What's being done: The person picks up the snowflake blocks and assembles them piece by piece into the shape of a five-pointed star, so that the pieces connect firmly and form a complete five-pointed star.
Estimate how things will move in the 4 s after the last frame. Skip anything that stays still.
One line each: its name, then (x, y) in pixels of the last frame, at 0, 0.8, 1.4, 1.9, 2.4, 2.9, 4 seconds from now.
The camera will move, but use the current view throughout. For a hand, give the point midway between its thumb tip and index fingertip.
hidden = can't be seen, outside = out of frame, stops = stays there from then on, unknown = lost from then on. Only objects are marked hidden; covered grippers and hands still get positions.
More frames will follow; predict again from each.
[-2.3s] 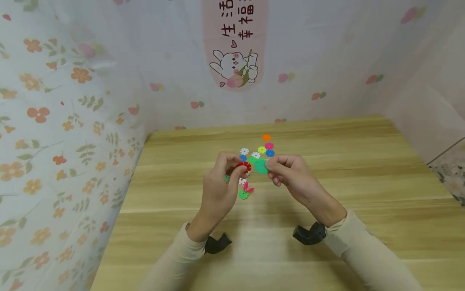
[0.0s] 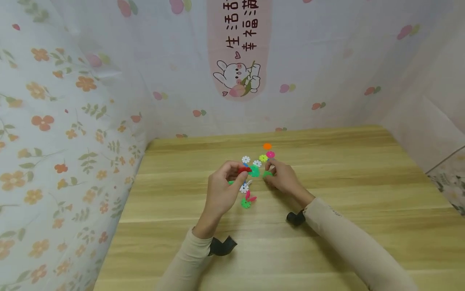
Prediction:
red snowflake block: (245, 169) (250, 172) (249, 177) (236, 166) (228, 175) (229, 177) hidden
teal green snowflake block: (254, 171) (258, 176) (257, 181) (246, 169) (233, 180) (235, 179) hidden
light green snowflake block: (267, 174) (263, 170) (260, 176) (249, 165) (235, 176) (234, 173) hidden
blue snowflake block: (272, 162) (272, 162) (272, 162) (272, 162) (272, 162) (272, 163) (281, 171)
left hand: (249, 171) (254, 175) (254, 180) (242, 168) (229, 171) (232, 170) (258, 173)
right hand: (268, 174) (263, 171) (258, 178) (261, 155) (276, 160) (273, 165) (281, 172)

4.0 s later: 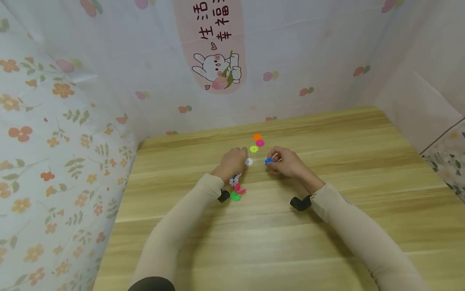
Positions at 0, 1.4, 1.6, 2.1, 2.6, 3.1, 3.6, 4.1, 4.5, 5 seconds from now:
blue snowflake block: (269, 162) (240, 164) (241, 163) (239, 159) (242, 163) (243, 171) (245, 173) (236, 167) (235, 168) (238, 172)
bright green snowflake block: hidden (230, 165) (230, 164) (229, 162) (231, 164) (233, 172) (236, 175) (227, 169) (226, 169) (230, 170)
left hand: (248, 164) (231, 167) (231, 166) (229, 164) (232, 166) (234, 173) (238, 176) (231, 171) (230, 170) (233, 173)
right hand: (270, 162) (241, 165) (240, 163) (239, 160) (242, 164) (243, 171) (245, 174) (245, 157) (250, 159) (254, 164)

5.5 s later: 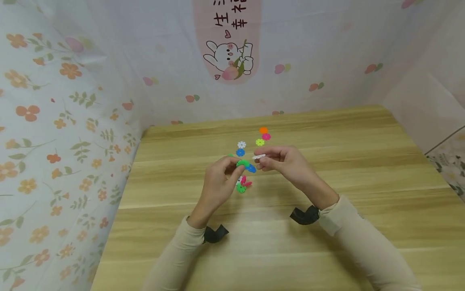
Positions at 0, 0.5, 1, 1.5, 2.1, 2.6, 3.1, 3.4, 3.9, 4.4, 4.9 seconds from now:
blue snowflake block: (251, 169) (253, 170) (248, 167) (238, 156) (242, 164) (243, 165) (245, 167) (246, 168) (242, 170) hidden hidden
bright green snowflake block: (243, 163) (246, 165) (239, 162) (227, 154) (234, 158) (235, 158) (238, 160) (239, 160) (233, 162) (220, 159) (212, 159)
white snowflake block: (259, 156) (256, 163) (248, 160) (236, 148) (243, 158) (243, 158) (247, 160) (247, 161) (242, 161) (227, 156) (219, 157)
blue snowflake block: (240, 152) (240, 152) (240, 152) (240, 152) (240, 152) (255, 162) (259, 157) (258, 158) (252, 159) (237, 153) (229, 155)
left hand: (246, 167) (249, 170) (243, 166) (231, 156) (238, 160) (239, 160) (241, 162) (241, 163) (236, 165) (232, 155) (228, 155)
right hand: (260, 158) (257, 162) (256, 148) (249, 138) (244, 155) (257, 161) (262, 155) (262, 156) (256, 158) (241, 153) (235, 151)

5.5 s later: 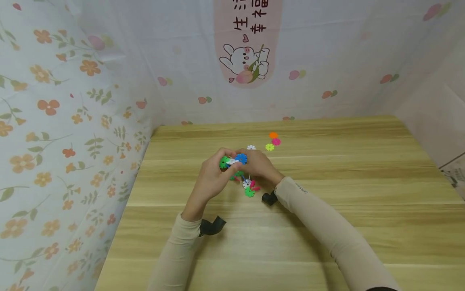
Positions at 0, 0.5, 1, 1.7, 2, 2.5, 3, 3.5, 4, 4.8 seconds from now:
red snowflake block: hidden hidden (261, 145) (275, 154) (274, 154) (265, 152) (260, 149) (246, 170) (235, 163) (235, 162)
teal green snowflake block: hidden hidden (259, 154) (266, 160) (262, 160) (257, 159) (254, 157) (246, 177) (237, 170) (237, 169)
light green snowflake block: hidden hidden (266, 150) (273, 160) (272, 160) hidden hidden hidden hidden (243, 163)
blue snowflake block: hidden hidden hidden (242, 173) (242, 172) (243, 182) (245, 191) (247, 200) (246, 191) (246, 190)
bright green snowflake block: (225, 163) (222, 162) (228, 164) (240, 169) (240, 169) (235, 168) (234, 166) (238, 202) (238, 195) (238, 194)
white snowflake block: (232, 162) (230, 160) (236, 162) (249, 168) (247, 167) (242, 166) (241, 164) (244, 195) (243, 186) (243, 185)
blue snowflake block: (241, 159) (239, 158) (245, 161) (258, 166) (256, 165) (251, 163) (250, 163) (247, 187) (242, 177) (242, 176)
left hand: (241, 161) (238, 159) (245, 163) (258, 169) (257, 167) (254, 164) (250, 158) (249, 166) (238, 158) (237, 157)
right hand: (236, 162) (239, 166) (260, 148) (269, 160) (267, 159) (264, 155) (263, 155) (254, 163) (257, 143) (256, 153)

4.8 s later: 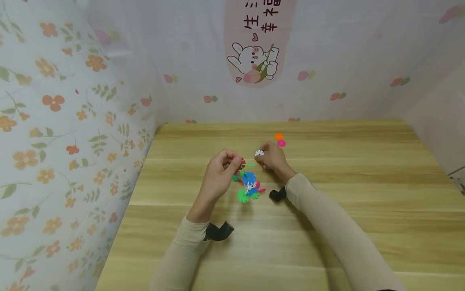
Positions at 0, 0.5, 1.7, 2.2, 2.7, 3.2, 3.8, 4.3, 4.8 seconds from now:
red snowflake block: (241, 164) (247, 166) (260, 177) (255, 181) (253, 169) (243, 169) (230, 163) (231, 164) (236, 166)
teal green snowflake block: (244, 171) (252, 174) (268, 185) (258, 190) hidden hidden hidden hidden hidden
light green snowflake block: (250, 165) (258, 169) (269, 178) (263, 182) (265, 172) (253, 170) (239, 163) (239, 164) (244, 167)
blue snowflake block: (252, 192) (262, 192) (289, 197) (268, 206) (268, 195) (260, 196) (248, 189) stops
bright green snowflake block: (243, 196) (255, 196) (284, 206) (259, 210) (260, 199) (253, 204) (241, 197) stops
white snowflake block: (248, 188) (257, 189) (282, 199) (262, 203) (263, 192) (255, 194) (243, 188) stops
blue snowflake block: (248, 179) (257, 181) (277, 190) (264, 195) (264, 184) (255, 184) (242, 178) (242, 179) (247, 182)
white snowflake block: (259, 154) (276, 168) (279, 174) (273, 180) (275, 171) (262, 171) (245, 164) (246, 164) (250, 167)
left hand: (243, 159) (251, 166) (263, 179) (260, 181) (264, 170) (261, 171) (246, 162) (247, 163) (251, 168)
right hand: (261, 155) (275, 170) (277, 175) (273, 182) (274, 172) (282, 148) (274, 145) (250, 169) (247, 178)

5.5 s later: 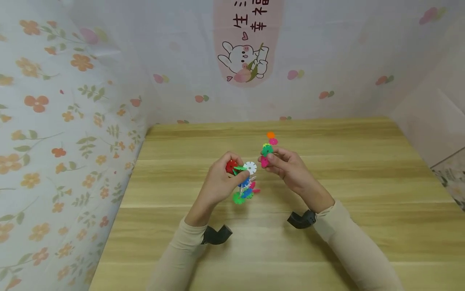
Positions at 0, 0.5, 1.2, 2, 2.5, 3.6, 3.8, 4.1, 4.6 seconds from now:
red snowflake block: (232, 167) (235, 168) (237, 170) (245, 207) (241, 198) (246, 200) stops
teal green snowflake block: hidden hidden hidden (255, 203) (248, 193) (254, 195) stops
light green snowflake block: (240, 168) (243, 170) (245, 172) (250, 199) (245, 190) (248, 191) stops
blue snowflake block: (247, 192) (251, 194) (254, 193) (272, 198) (267, 185) (276, 189) stops
bright green snowflake block: (239, 198) (242, 200) (247, 198) (272, 206) (270, 193) (279, 197) stops
white snowflake block: (241, 191) (245, 191) (249, 192) (268, 202) (264, 190) (272, 195) stops
blue snowflake block: (244, 184) (247, 184) (250, 185) (261, 199) (255, 188) (262, 190) stops
white snowflake block: (250, 168) (253, 169) (253, 168) (252, 189) (247, 180) (249, 182) stops
joined green and pink snowflake blocks: (266, 155) (264, 155) (262, 157) (249, 176) (241, 168) (243, 169) stops
yellow snowflake block: (266, 145) (266, 145) (266, 145) (266, 145) (266, 145) (271, 164) (265, 168) stops
left hand: (249, 170) (251, 171) (252, 171) (249, 172) (239, 163) (242, 165) stops
right hand: (267, 154) (266, 154) (262, 158) (252, 163) (272, 141) (273, 162) (268, 166) stops

